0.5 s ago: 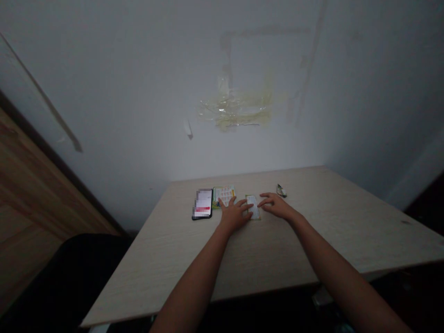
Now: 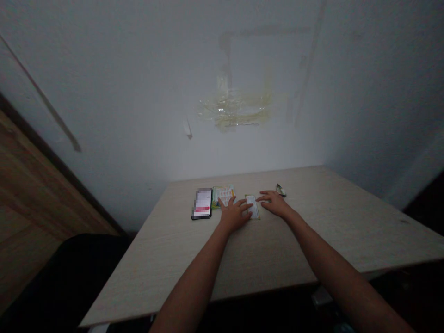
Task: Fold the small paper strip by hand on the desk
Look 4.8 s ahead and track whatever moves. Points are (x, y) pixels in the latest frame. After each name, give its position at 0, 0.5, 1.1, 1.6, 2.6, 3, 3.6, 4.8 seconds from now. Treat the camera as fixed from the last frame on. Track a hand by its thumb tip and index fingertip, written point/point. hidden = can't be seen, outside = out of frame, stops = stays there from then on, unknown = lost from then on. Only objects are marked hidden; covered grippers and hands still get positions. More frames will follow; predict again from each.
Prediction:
right hand: (263, 203)/(257, 200) (261, 201)/(256, 195) (260, 199)/(256, 195) (258, 202)/(257, 196) (260, 217)/(256, 200) (261, 221)/(256, 200) (257, 216)/(253, 207) (254, 212)/(253, 208)

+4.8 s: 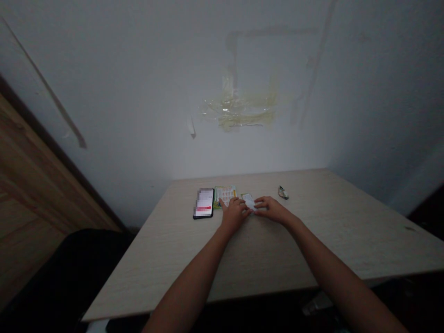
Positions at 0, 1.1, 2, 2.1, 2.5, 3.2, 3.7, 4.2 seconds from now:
right hand: (255, 213)/(254, 209) (264, 210)/(257, 203) (261, 217)/(256, 206) (261, 216)/(256, 206) (260, 213)/(257, 205) (264, 216)/(259, 203) (263, 207)/(258, 204) (260, 205)/(261, 205)

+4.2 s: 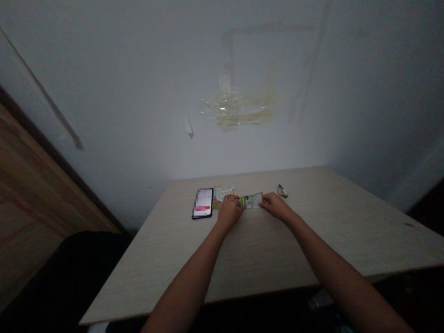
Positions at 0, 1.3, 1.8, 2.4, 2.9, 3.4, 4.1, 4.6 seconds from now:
right hand: (259, 204)/(261, 204) (255, 212)/(251, 206) (255, 211)/(251, 207) (258, 214)/(252, 208) (257, 211)/(253, 210) (254, 206)/(254, 203) stops

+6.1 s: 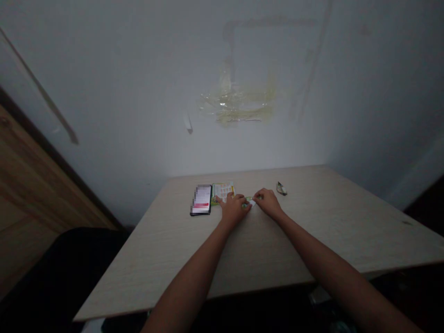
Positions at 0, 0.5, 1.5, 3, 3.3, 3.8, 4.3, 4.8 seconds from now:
right hand: (254, 198)/(255, 198) (254, 198)/(255, 199) (254, 198)/(255, 198) (257, 195)/(255, 194) (256, 199)/(254, 200) (258, 208)/(254, 207) stops

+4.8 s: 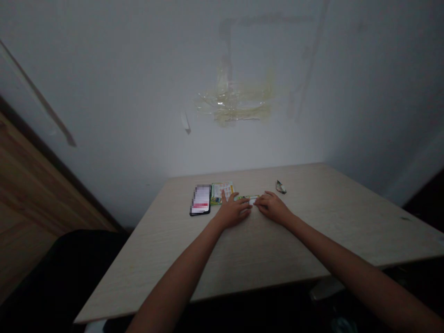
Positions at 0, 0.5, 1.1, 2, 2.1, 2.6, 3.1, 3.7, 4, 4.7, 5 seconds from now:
right hand: (259, 206)/(253, 206) (260, 205)/(254, 204) (261, 200)/(258, 198) (261, 200)/(259, 199) (261, 201)/(258, 201) (260, 204)/(258, 203) (259, 209)/(256, 209) (261, 205)/(258, 205) (261, 206)/(257, 205) (261, 198)/(259, 197) (262, 196)/(261, 195)

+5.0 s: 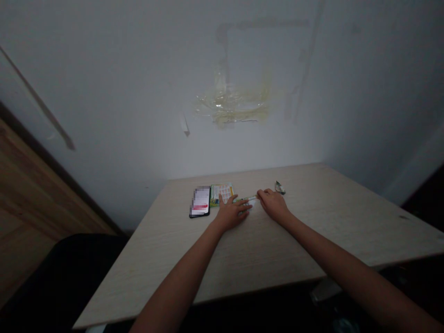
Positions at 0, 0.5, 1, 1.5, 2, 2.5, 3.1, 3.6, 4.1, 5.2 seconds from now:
right hand: (261, 197)/(259, 197) (263, 198)/(261, 198) (261, 201)/(259, 201) (260, 206)/(256, 206) (258, 209)/(254, 210) (261, 205)/(256, 206) (261, 203)/(258, 202) (263, 199)/(261, 198) (262, 200)/(259, 200) (258, 209)/(253, 211)

